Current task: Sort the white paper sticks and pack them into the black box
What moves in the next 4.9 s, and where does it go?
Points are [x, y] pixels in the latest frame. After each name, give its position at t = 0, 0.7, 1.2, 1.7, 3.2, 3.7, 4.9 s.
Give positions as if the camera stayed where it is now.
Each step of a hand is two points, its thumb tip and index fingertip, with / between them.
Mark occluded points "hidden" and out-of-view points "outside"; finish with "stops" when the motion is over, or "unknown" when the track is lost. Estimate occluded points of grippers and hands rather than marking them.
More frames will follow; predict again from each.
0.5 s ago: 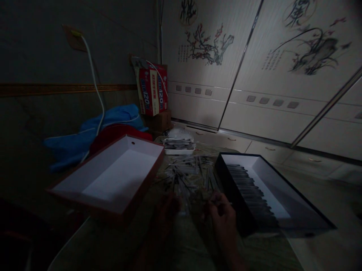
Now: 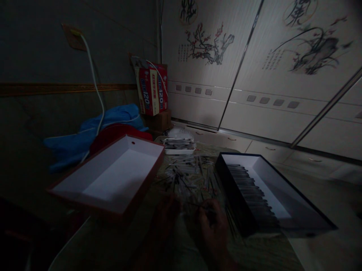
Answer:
translucent white pen-like stick: [173, 190] [173, 188] [170, 188] [175, 196] [178, 199] [180, 200] [182, 200]
left hand: [176, 199]/[173, 197] [169, 195]/[168, 192] [165, 195]/[165, 191] [177, 196]/[176, 198] [183, 199]/[182, 200] [186, 200]/[184, 202] [186, 200]/[185, 202]
right hand: [200, 210]/[199, 211] [194, 190]/[190, 187] [178, 182]/[175, 183] [198, 206]/[198, 204] [199, 212]/[195, 217] stops

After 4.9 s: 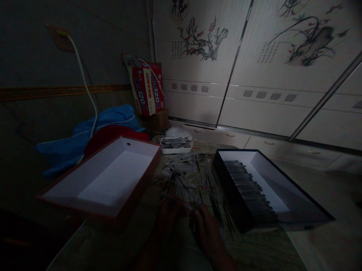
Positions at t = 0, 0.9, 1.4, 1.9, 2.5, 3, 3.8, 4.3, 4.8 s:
translucent white pen-like stick: [178, 200] [178, 202] [188, 199] [195, 200] [185, 207] [186, 208] [185, 211] hidden hidden
right hand: [196, 214]/[192, 218] [197, 213]/[193, 224] [201, 212]/[197, 205] [204, 211]/[202, 208] [193, 222]/[189, 215] [193, 222]/[189, 214] [190, 221]/[185, 231] unknown

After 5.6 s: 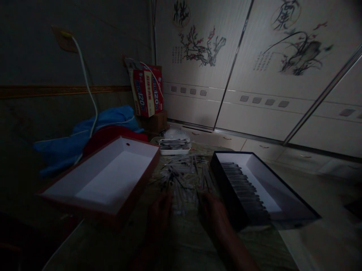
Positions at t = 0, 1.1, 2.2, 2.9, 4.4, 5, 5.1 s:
translucent white pen-like stick: hidden [178, 200] [162, 188] [163, 190] [167, 187] stops
left hand: [172, 196]/[173, 196] [182, 211]/[176, 189] [170, 195]/[172, 192] [170, 197]/[172, 197] [163, 202]/[161, 196] [165, 196]/[164, 193] [165, 196]/[164, 193]
right hand: [203, 200]/[199, 199] [208, 186]/[208, 182] [207, 189]/[207, 192] [205, 185]/[206, 189] [193, 187]/[187, 190] [187, 176]/[183, 176] [188, 177]/[185, 177]

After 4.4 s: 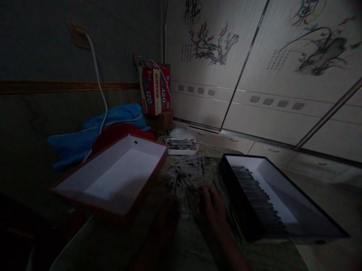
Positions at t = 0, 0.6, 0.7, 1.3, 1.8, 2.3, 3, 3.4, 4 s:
translucent white pen-like stick: [175, 188] [175, 187] [175, 187] [180, 200] [180, 200] [180, 202] [178, 200] [179, 199] [182, 202]
left hand: [171, 203]/[169, 197] [173, 198]/[172, 195] [173, 198]/[172, 195] [181, 200]/[179, 198] [184, 201]/[182, 200] [186, 203]/[186, 205] stops
right hand: [204, 191]/[197, 193] [194, 178]/[191, 178] [196, 179]/[192, 178] [200, 212]/[198, 207] [198, 210]/[196, 207] [200, 214]/[194, 217] [199, 213]/[195, 219] [199, 214]/[196, 219] [202, 214]/[197, 223]

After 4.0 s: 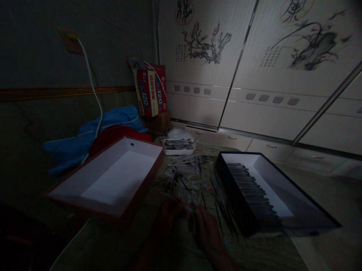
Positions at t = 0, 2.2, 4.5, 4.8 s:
translucent white pen-like stick: [178, 201] [206, 196] [198, 207] [253, 170]
left hand: [183, 202]/[182, 203] [181, 211]/[183, 206] unknown
right hand: [197, 212]/[193, 222] [211, 207]/[205, 206] [208, 210]/[202, 216] [261, 178]/[256, 176]

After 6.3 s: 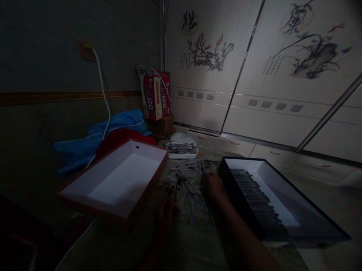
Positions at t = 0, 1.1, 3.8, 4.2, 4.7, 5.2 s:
translucent white pen-like stick: [175, 191] [180, 204] [176, 190] [175, 191] [182, 203] [183, 203]
thin dark pen refill: [203, 172] [196, 205] hidden hidden hidden hidden
left hand: [175, 198]/[176, 200] [186, 213]/[188, 204] [174, 202]/[172, 199] [174, 200]/[174, 199] [182, 203]/[181, 203] [183, 203]/[182, 204]
right hand: [207, 181]/[204, 176] [201, 212]/[198, 208] [198, 182]/[195, 182] [192, 180]/[191, 180] [199, 216]/[198, 213] [199, 215]/[200, 211]

